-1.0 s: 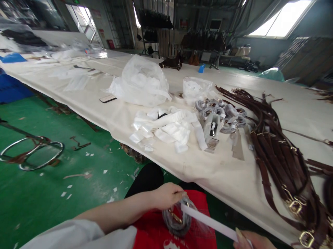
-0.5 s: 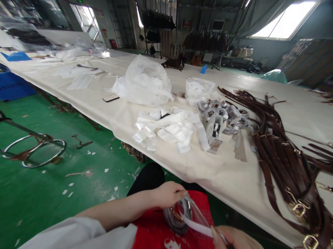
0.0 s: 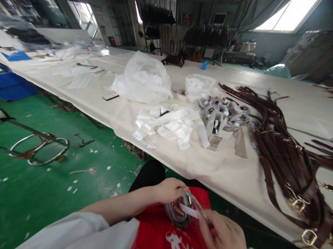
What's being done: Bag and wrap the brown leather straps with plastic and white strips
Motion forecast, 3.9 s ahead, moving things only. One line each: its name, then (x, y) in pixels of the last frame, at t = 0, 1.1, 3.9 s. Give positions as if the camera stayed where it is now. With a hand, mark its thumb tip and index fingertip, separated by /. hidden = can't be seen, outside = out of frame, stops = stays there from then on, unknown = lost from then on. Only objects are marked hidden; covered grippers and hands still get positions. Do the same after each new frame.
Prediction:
coiled brown strap in clear plastic: (180, 211) (181, 224) (186, 186)
white wrapping strip: hidden (192, 202) (188, 187)
left hand: (187, 189)/(186, 198) (194, 204)/(186, 212) (195, 192)/(195, 183)

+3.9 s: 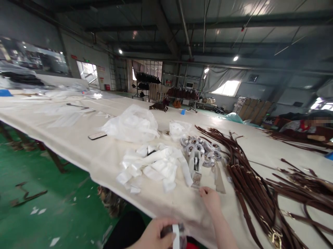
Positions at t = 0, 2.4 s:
coiled brown strap in clear plastic: (174, 237) (180, 218)
white wrapping strip: (176, 237) (181, 223)
left hand: (183, 240)/(183, 231) (178, 234)/(179, 214)
right hand: (200, 187)/(200, 194) (180, 231)/(185, 220)

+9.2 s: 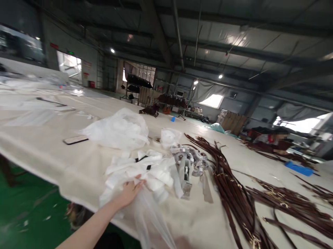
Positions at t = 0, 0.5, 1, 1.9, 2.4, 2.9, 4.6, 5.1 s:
translucent plastic sleeve: (150, 218) (143, 190) (140, 222) outside outside (140, 241) hidden outside
brown leather strap with gold buckle: hidden hidden hidden hidden hidden hidden (235, 216) (193, 202)
left hand: (143, 183)/(145, 182) (138, 175)/(142, 179) (133, 193)/(148, 185) (146, 207)/(149, 205) (153, 235)/(156, 224) (147, 201)/(156, 216) unknown

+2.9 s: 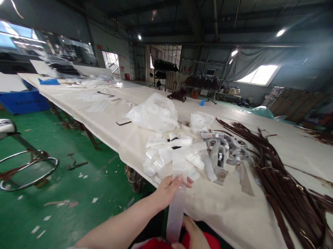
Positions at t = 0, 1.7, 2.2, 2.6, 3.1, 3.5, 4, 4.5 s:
translucent plastic sleeve: (177, 204) hidden (191, 230) (200, 224) (192, 221) (185, 228) (187, 231) (192, 220)
brown leather strap with gold buckle: hidden (294, 217) (228, 186) (224, 192) (217, 201) (230, 196) (223, 199) (205, 190)
right hand: (179, 245)/(176, 222) (299, 220)/(286, 217) outside unknown

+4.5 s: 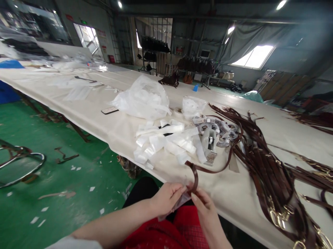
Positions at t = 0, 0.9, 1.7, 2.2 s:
brown leather strap with gold buckle: (195, 173) (228, 183) (216, 183) (210, 183)
left hand: (187, 189)/(179, 202) (189, 191)/(186, 207) (191, 192)/(187, 211) (192, 192)/(189, 210)
right hand: (195, 193)/(190, 185) (215, 188)/(213, 181) (213, 188)/(206, 185) (201, 191)/(194, 186)

